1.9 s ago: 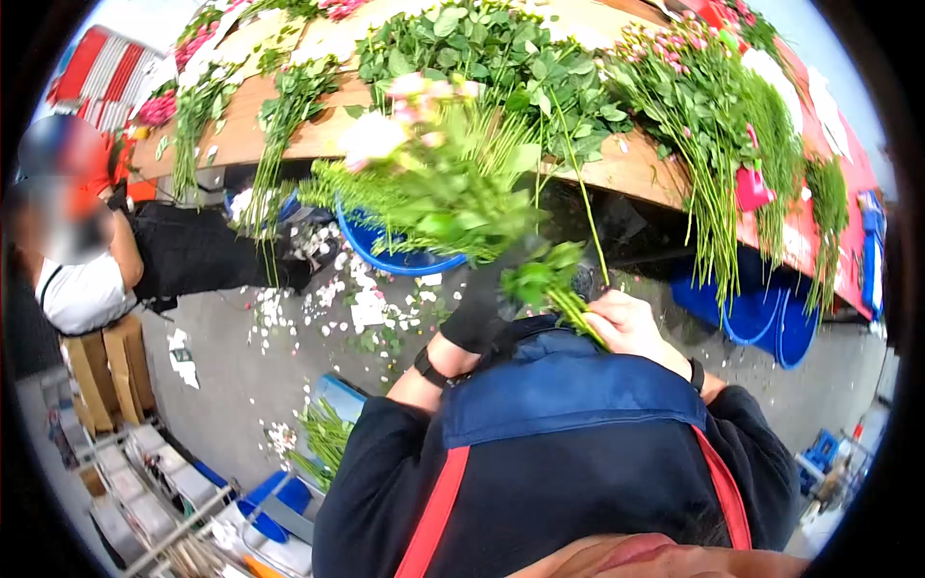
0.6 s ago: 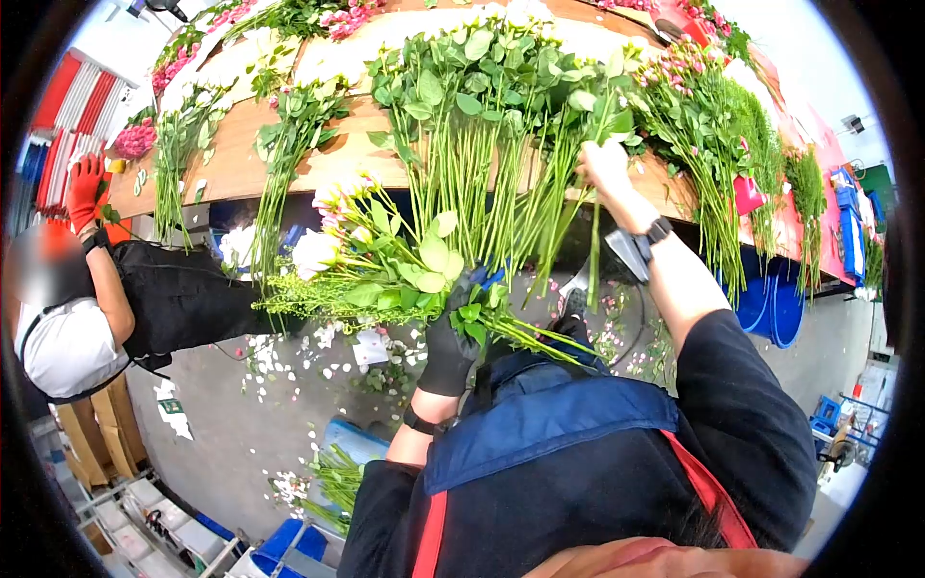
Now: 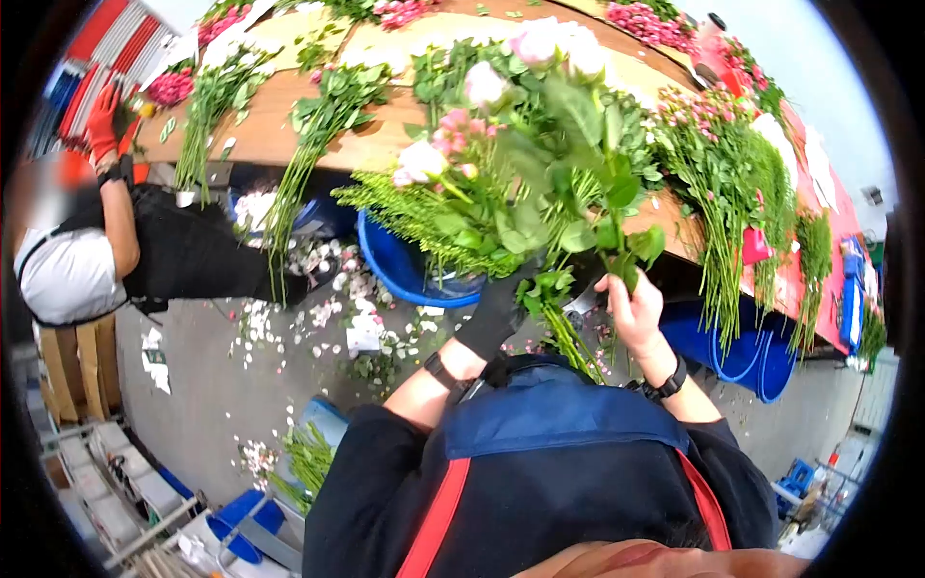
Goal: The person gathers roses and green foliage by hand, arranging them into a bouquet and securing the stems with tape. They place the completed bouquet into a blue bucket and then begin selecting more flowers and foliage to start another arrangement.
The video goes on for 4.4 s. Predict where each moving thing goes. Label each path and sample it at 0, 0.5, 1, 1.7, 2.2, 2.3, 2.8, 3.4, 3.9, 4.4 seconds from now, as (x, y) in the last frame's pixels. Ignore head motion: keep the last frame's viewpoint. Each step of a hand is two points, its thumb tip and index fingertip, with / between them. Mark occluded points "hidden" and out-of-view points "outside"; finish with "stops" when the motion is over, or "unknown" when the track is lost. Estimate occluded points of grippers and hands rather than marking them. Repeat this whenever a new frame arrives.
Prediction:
bouquet of pale pink roses and greenery: (470, 217) (458, 261) (445, 264) (473, 255) (576, 222) (604, 227) (786, 262) (820, 296) (823, 306) (773, 296)
left hand: (528, 265)/(543, 255) (525, 283)/(539, 272) (509, 294)/(520, 283) (465, 282)/(492, 270) (575, 275)/(595, 267) (599, 276)/(616, 264) (730, 337)/(737, 317) (778, 290)/(772, 281) (792, 298)/(780, 284) (776, 259)/(771, 257)
right hand: (613, 277)/(606, 280) (577, 307)/(568, 306) (538, 318)/(548, 319) (620, 230)/(613, 242) (613, 320)/(614, 308) (613, 327)/(616, 315) (742, 316)/(745, 306) (772, 247)/(769, 247) (780, 277)/(779, 266) (771, 272)/(766, 275)

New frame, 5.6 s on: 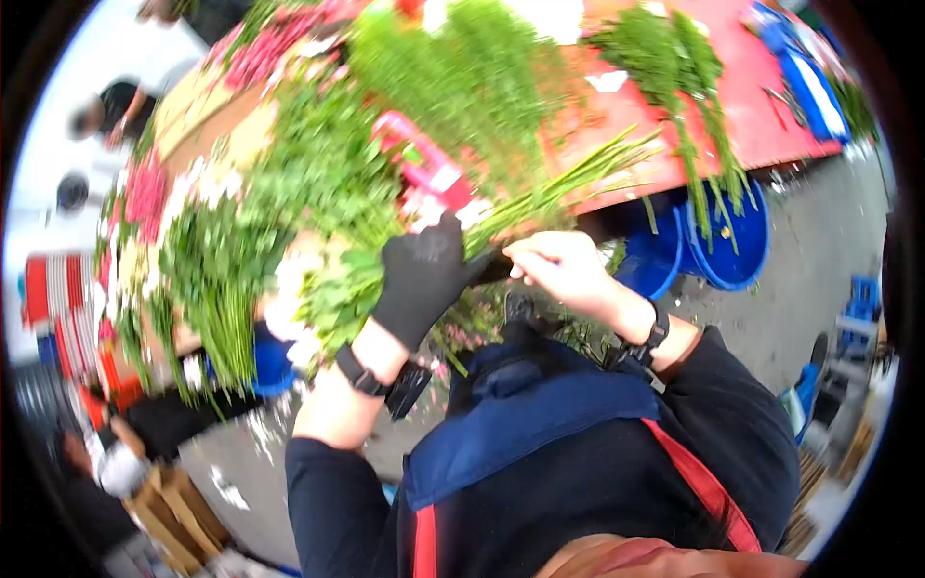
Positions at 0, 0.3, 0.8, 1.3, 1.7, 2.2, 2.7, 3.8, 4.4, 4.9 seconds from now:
bouquet of pale pink roses and greenery: (405, 260) (458, 140) (706, 98) (690, 90) stops
bouquet of pink roses and feathery greenery: hidden hidden hidden hidden (588, 103) (473, 163) (402, 192) (258, 338) (228, 358) (251, 291)
left hand: (490, 255)/(449, 235) (628, 187)/(653, 136) (521, 243)/(510, 217) (539, 260)/(534, 241) (547, 244)/(543, 227) (540, 164)/(544, 153) (481, 197)/(491, 183) (264, 328)/(272, 311) (237, 354)/(241, 344) (255, 306)/(263, 301)
right hand: (519, 266)/(516, 254) (665, 217)/(673, 194) (703, 128)/(709, 119) (582, 158)/(598, 155) (611, 141)/(607, 146) (569, 251)/(572, 249) (595, 150)/(595, 148) (357, 356)/(369, 347) (315, 253)/(330, 254) (318, 342)/(325, 343)

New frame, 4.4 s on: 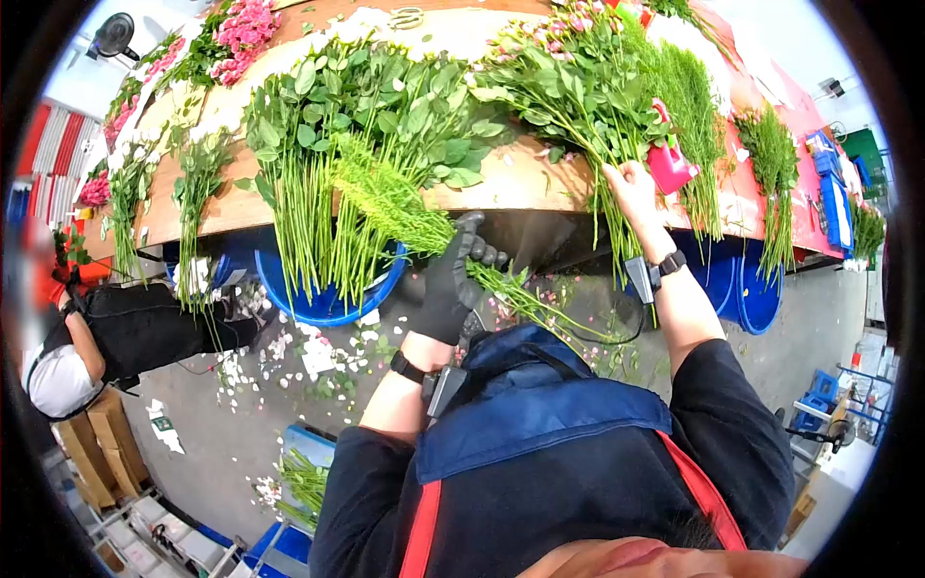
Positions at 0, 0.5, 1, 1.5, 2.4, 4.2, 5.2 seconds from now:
bouquet of pink roses and feathery greenery: (434, 234) (490, 165) (451, 163) (361, 219) (239, 265) (269, 204) (316, 228)
left hand: (471, 232)/(479, 220) (518, 181)/(528, 182) (500, 210)/(502, 183) (385, 239)/(401, 233) (253, 264)/(261, 268) (286, 274)/(290, 251) (311, 258)/(323, 234)
right hand: (606, 166)/(615, 175) (568, 255)/(573, 258) (573, 203)/(573, 197) (447, 279)/(450, 271) (413, 183)/(420, 195) (338, 295)/(334, 287) (382, 292)/(386, 298)

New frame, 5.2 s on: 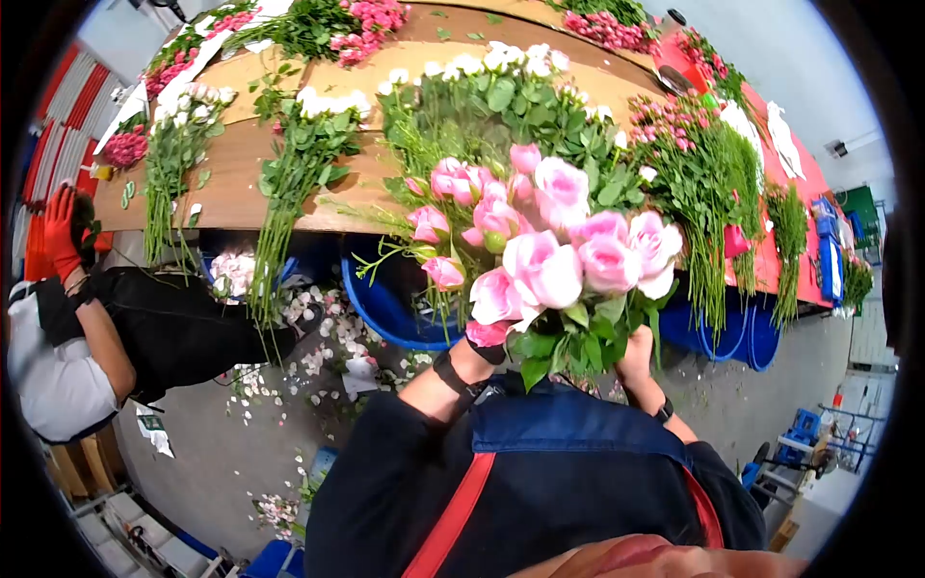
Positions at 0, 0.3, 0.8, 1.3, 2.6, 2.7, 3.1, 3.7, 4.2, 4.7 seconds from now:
bouquet of pink roses and feathery greenery: (542, 260) (580, 251) (505, 234) (606, 296) (789, 297) (793, 280) (802, 241) (787, 268) (796, 274) (812, 285)
left hand: (550, 291)/(560, 269) (573, 306)/(584, 286) (536, 277)/(544, 259) (555, 308)/(561, 291) (741, 340)/(746, 329) (749, 321)/(751, 314) (758, 300)/(770, 286) (753, 274)/(747, 265) (773, 278)/(760, 270) (769, 299)/(763, 289)
right hand: (607, 327)/(607, 332) (611, 324)/(608, 319) (656, 273)/(654, 262) (642, 319)/(640, 301) (727, 363)/(734, 344) (732, 353)/(737, 337) (765, 287)/(762, 274) (753, 239)/(751, 239) (752, 258)/(750, 248) (760, 266)/(762, 258)

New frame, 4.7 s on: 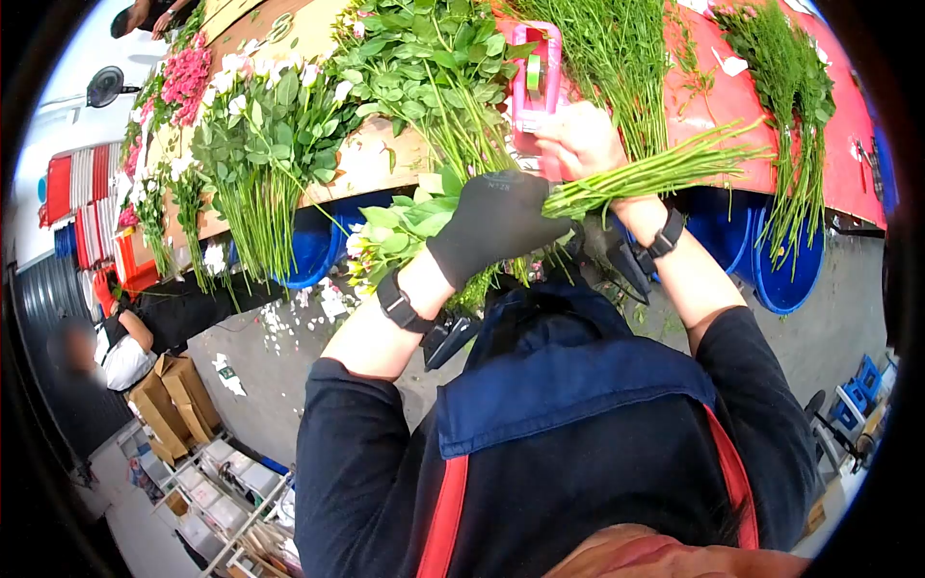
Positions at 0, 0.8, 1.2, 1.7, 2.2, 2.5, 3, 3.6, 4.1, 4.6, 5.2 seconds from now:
bouquet of pink roses and feathery greenery: (491, 217) (434, 202) (469, 257) (523, 172) (774, 66) (812, 127) (805, 117) stops
bunch of feathery green foliage: hidden hidden hidden hidden hidden hidden hidden hidden hidden (651, 69) (456, 150)
left hand: (558, 225)/(537, 202) (482, 220)/(483, 195) (486, 283)/(507, 270) (599, 225)/(588, 178) (821, 165)/(845, 138) (668, 163)/(672, 142) (636, 164)/(631, 152) (649, 158)/(642, 151) (678, 146)/(686, 116) (689, 154)/(690, 125) (514, 210)/(540, 186)
right hand: (549, 148)/(542, 128) (525, 201)/(497, 184) (516, 207)/(508, 203) (654, 249)/(683, 205) (797, 193)/(803, 192) (810, 169)/(824, 167) (679, 96)/(680, 100) (733, 99)/(731, 99) (786, 104)/(786, 99) (735, 124)/(736, 127) (534, 261)/(533, 251)

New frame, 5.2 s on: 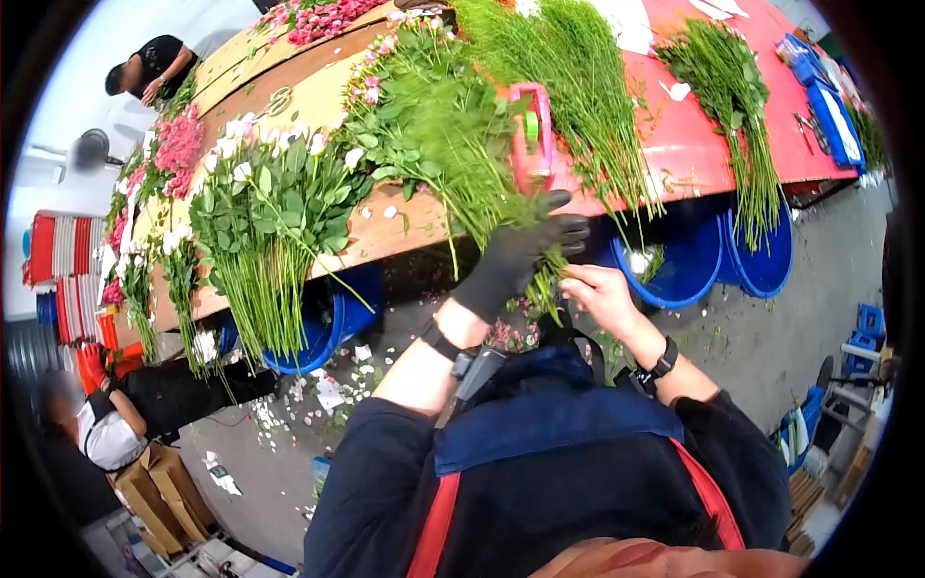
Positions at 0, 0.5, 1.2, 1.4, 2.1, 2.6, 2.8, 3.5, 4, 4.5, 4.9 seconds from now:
bunch of feathery green foliage: (491, 188) (387, 283) (473, 208) (486, 204) (465, 201) (447, 188) (441, 185) (376, 204) (389, 197) (412, 179) (393, 196)
left hand: (560, 222)/(570, 206) (433, 282)/(450, 267) (510, 215)/(524, 207) (524, 216)/(538, 209) (506, 216)/(525, 211) (498, 233)/(518, 208) (468, 198)/(488, 184) (401, 200)/(422, 191) (419, 203)/(441, 197) (435, 192)/(460, 180) (408, 209)/(426, 196)
right hand: (568, 280)/(564, 273) (602, 136)/(609, 134) (666, 116)/(669, 114) (620, 123)/(629, 120) (621, 98)/(624, 102) (564, 234)/(564, 229) (515, 263)/(515, 255) (567, 191)/(569, 196) (614, 103)/(621, 105) (699, 119)/(698, 122) (471, 293)/(470, 288)

